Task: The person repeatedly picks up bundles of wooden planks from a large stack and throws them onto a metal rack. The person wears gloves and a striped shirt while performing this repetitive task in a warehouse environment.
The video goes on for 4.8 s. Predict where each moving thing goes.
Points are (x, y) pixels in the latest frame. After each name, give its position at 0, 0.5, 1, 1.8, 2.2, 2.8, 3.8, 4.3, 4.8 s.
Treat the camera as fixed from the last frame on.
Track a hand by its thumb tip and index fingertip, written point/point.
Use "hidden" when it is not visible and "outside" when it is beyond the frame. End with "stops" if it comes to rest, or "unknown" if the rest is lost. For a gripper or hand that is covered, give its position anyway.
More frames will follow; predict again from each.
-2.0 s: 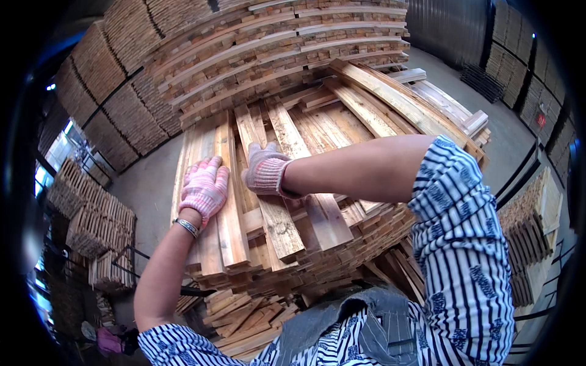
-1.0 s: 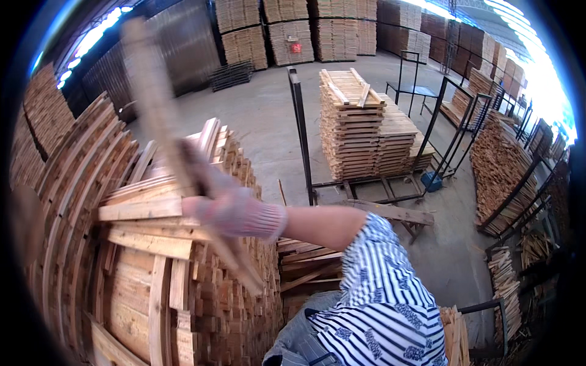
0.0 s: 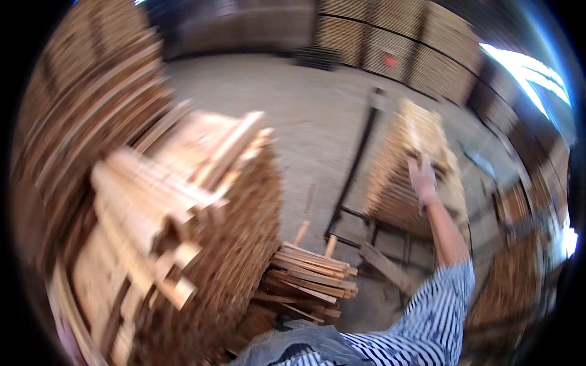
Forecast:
small bunch of wooden planks: (165, 183) (165, 183) (160, 180) (91, 196) (102, 242) (84, 292) (87, 306) stops
tan wooden plank: hidden hidden hidden hidden hidden hidden hidden (165, 195) (141, 172)
left hand: (62, 319)/(58, 313) (66, 317)/(62, 313) (67, 317)/(64, 313) (68, 311)/(66, 309) (69, 298)/(67, 299) (75, 294)/(71, 294) (75, 323)/(79, 329) (70, 306)/(66, 301) (69, 306)/(66, 301)
right hand: (410, 157)/(415, 152) (115, 192)/(128, 123) (128, 183)/(147, 150) (67, 194)/(66, 150) (93, 249)/(83, 215) (61, 273)/(67, 276) (72, 227)/(64, 190) (122, 203)/(144, 164) (111, 181)/(126, 162)

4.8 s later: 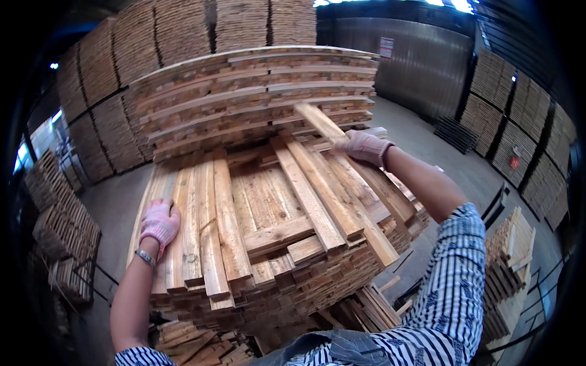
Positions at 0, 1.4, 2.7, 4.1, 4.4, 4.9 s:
tan wooden plank: (355, 160) (239, 212) stops
light brown wooden plank: (328, 183) (347, 187) (253, 209) stops
pinkish wooden plank: (309, 194) (309, 194) (298, 195) (284, 205) (259, 208) (259, 208)
left hand: (174, 209)/(170, 204) (171, 209)/(166, 203) (171, 212)/(164, 205) (176, 208)/(169, 204) (214, 259)/(201, 227) (242, 287)/(227, 253)
right hand: (331, 151)/(339, 145) (326, 176)/(336, 166) (258, 168)/(273, 158) (257, 174)/(262, 168) (258, 215)/(262, 173) (250, 289)/(240, 258)

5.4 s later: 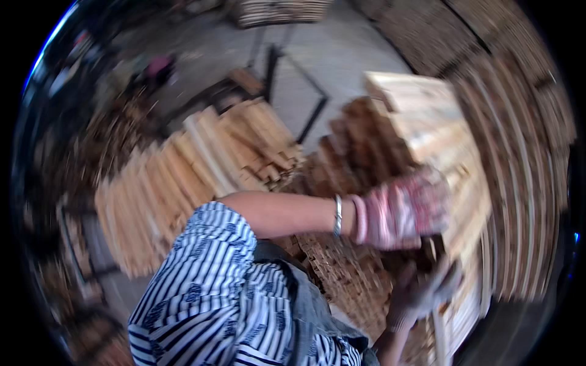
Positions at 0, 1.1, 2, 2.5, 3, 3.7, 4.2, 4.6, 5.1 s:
large bundle of wooden planks: hidden (158, 190) (151, 199) (146, 194) (161, 191) (170, 195) (174, 196) (176, 181) (181, 188)
left hand: (419, 241)/(439, 221) (196, 256)/(199, 256) (152, 249)/(158, 259) (168, 234)/(171, 235) (155, 197)/(152, 207) (189, 216)/(193, 215) (202, 210)/(201, 215) (190, 183)/(206, 182) (179, 190)/(196, 186)
right hand: (418, 264)/(449, 255) (251, 241)/(257, 242) (199, 218)/(200, 217) (150, 203)/(165, 185) (165, 177)/(170, 191) (206, 206)/(217, 202) (203, 202)/(209, 195) (188, 173)/(205, 182) (183, 184)/(194, 194)

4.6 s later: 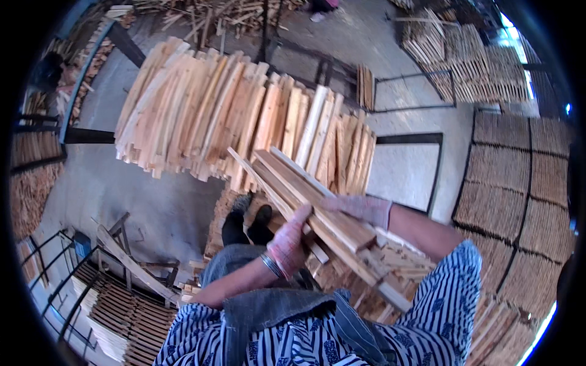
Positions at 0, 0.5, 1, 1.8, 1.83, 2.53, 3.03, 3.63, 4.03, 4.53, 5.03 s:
large bundle of wooden planks: (311, 210) (285, 190) (301, 209) outside outside outside outside stops
left hand: (307, 205)/(314, 209) (269, 172)/(284, 180) (290, 208)/(289, 205) (460, 361)/(456, 344) outside/(453, 357) outside outside outside outside outside (411, 361)/(417, 358)
right hand: (319, 201)/(312, 208) (282, 176)/(278, 188) (302, 196)/(308, 183) outside/(461, 353) outside/(457, 362) outside outside outside outside outside (398, 365)/(398, 365)

